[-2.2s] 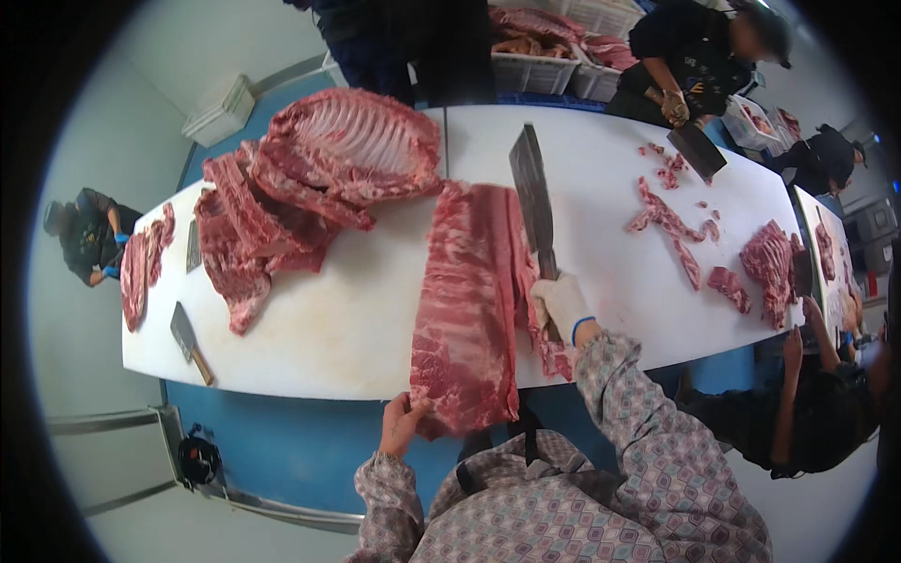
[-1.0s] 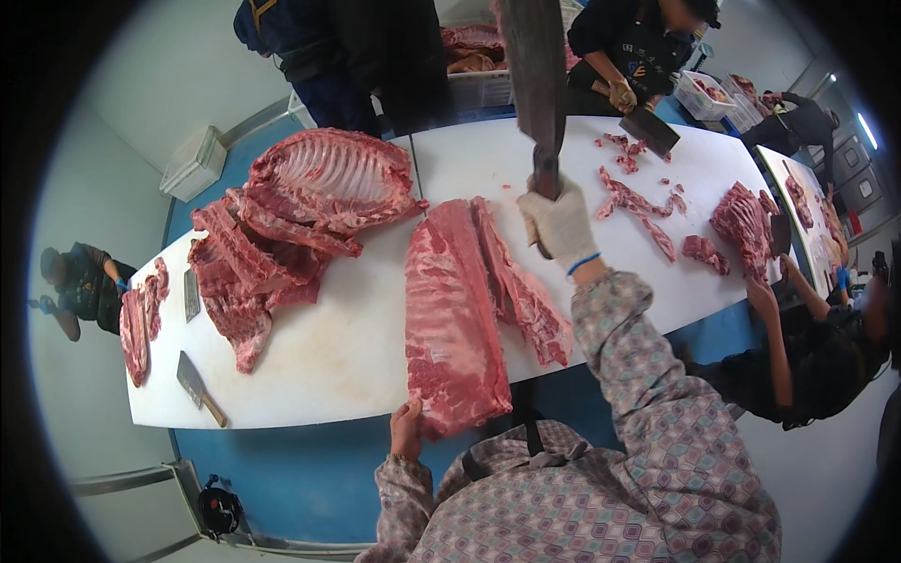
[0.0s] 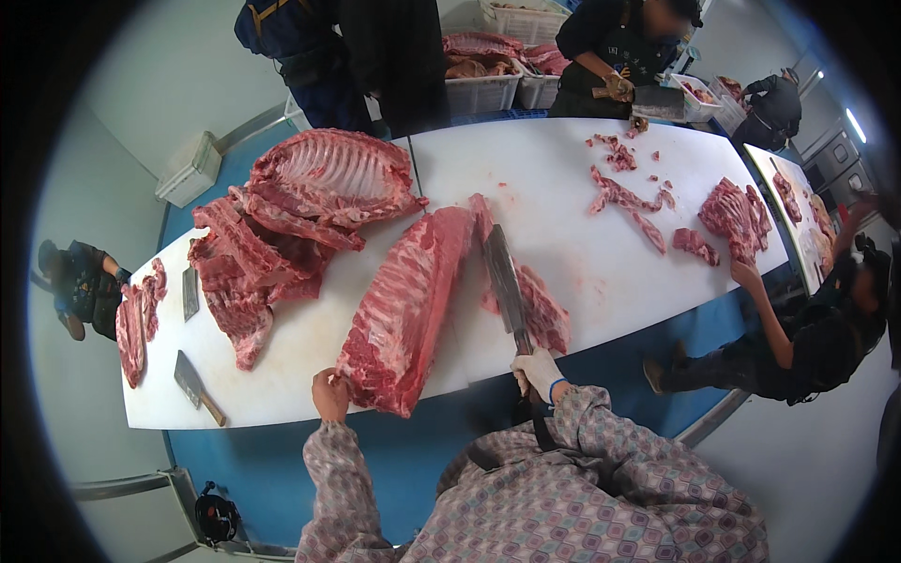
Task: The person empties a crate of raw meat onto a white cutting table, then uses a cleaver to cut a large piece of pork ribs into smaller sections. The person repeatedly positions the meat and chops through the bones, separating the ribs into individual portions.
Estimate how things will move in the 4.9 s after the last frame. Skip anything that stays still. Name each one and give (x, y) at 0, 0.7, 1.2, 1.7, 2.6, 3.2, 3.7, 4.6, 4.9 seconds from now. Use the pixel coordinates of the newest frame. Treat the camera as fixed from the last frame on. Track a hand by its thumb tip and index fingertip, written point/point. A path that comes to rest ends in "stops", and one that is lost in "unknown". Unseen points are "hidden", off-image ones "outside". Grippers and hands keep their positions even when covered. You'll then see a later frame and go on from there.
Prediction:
large cleaver with wooden handle: (505, 289) (601, 294) stops
narrow pork backbone strip: (527, 293) (527, 293) (518, 286) (524, 272) (508, 286) (536, 268) (563, 90) (538, 249) (532, 259)
left hand: (339, 378)/(335, 372) (513, 336)/(500, 319) (486, 251)/(460, 255) (500, 238)/(487, 235) (500, 263)/(488, 262) (504, 224)/(500, 225) (553, 148)/(531, 129) (578, 328)/(555, 303) (561, 343)/(540, 329)
right hand: (513, 364)/(520, 370) (629, 348)/(634, 340) (626, 345)/(634, 340) (625, 345)/(633, 341) (625, 342)/(625, 339) stops

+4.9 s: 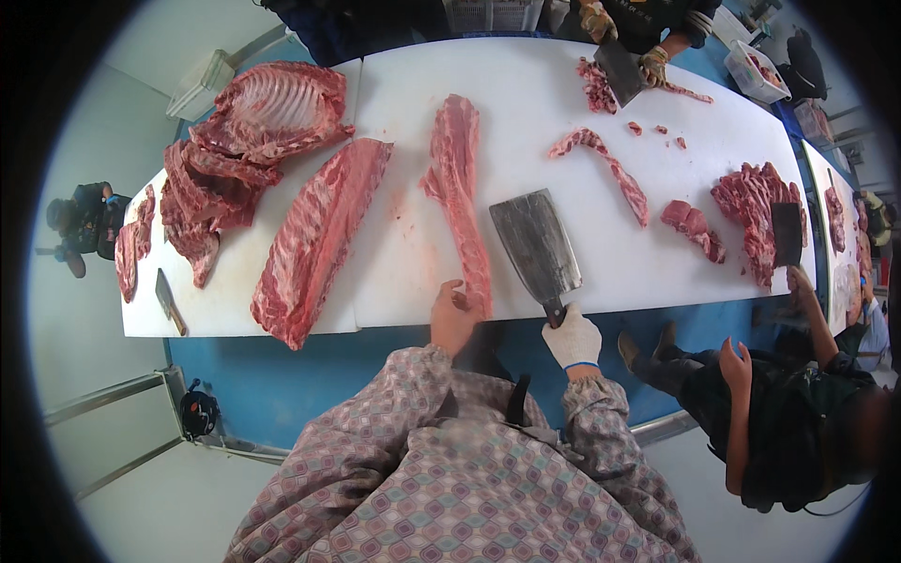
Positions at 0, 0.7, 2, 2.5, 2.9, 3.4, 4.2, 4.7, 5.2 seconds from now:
large cleaver with wooden handle: (539, 253) (539, 252) (536, 253) (529, 257) (529, 257) (529, 257) (529, 248) (476, 254) (443, 210)
narrow pork backbone strip: (459, 200) (468, 187) (452, 195) (442, 211) (419, 224) (441, 175) (441, 172) (430, 180) (430, 180)
left hand: (478, 304)/(459, 281) (511, 289)/(477, 268) (443, 297)/(440, 295) (408, 320)/(400, 319) (412, 295)/(402, 254) (434, 323)/(416, 296) (464, 255)/(454, 252) (415, 313)/(419, 307) (374, 336)/(379, 328)
right hand: (554, 322)/(566, 315) (547, 324)/(562, 313) (540, 319)/(558, 304) (404, 289)/(389, 260) (368, 212)/(369, 169) (483, 122)/(513, 106) (535, 309)/(567, 280) (479, 315)/(479, 309) (469, 287)/(473, 283)

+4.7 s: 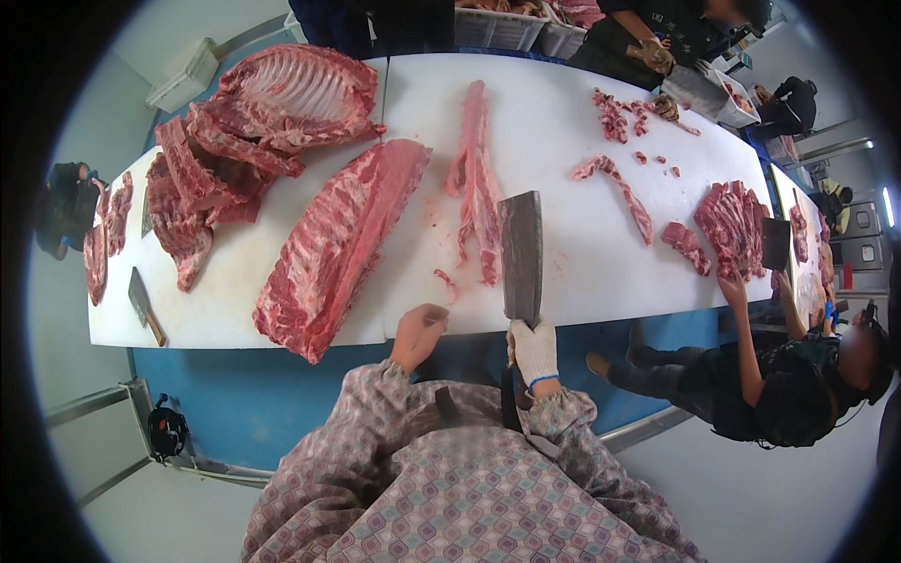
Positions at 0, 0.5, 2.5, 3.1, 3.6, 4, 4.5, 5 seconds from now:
large cleaver with wooden handle: (522, 265) (530, 221) (753, 242) (517, 321) (545, 319) (707, 196) (547, 263) (508, 262)
left hand: (441, 323)/(442, 317) (400, 347)/(404, 339) (405, 275)/(403, 257) (486, 284)/(471, 264) (465, 281)/(456, 271) (465, 280)/(460, 275) (453, 275)/(456, 280) (462, 281)/(461, 283)
right hand: (513, 324)/(511, 319) (529, 296)/(528, 291) (585, 272)/(576, 285) (508, 376)/(510, 370) (531, 373)/(533, 376) (570, 268)/(561, 288) (535, 324)/(536, 326) (499, 309)/(510, 302)

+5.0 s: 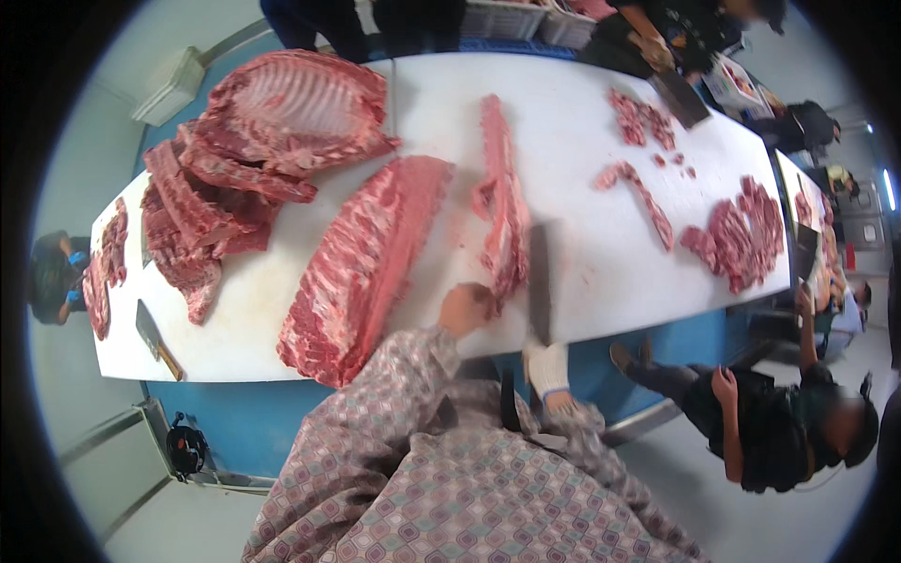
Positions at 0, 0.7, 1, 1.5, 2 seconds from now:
large cleaver with wooden handle: (542, 286) (527, 272) (673, 99) (532, 213) (519, 204)
left hand: (490, 298)/(488, 298) (478, 301)/(476, 301) (468, 301)/(470, 301) (461, 314)/(464, 316) (454, 317)/(456, 315)
right hand: (532, 329)/(541, 320) (511, 320)/(524, 305) (611, 210)/(608, 214) (527, 284)/(534, 268) (513, 246)/(522, 238)

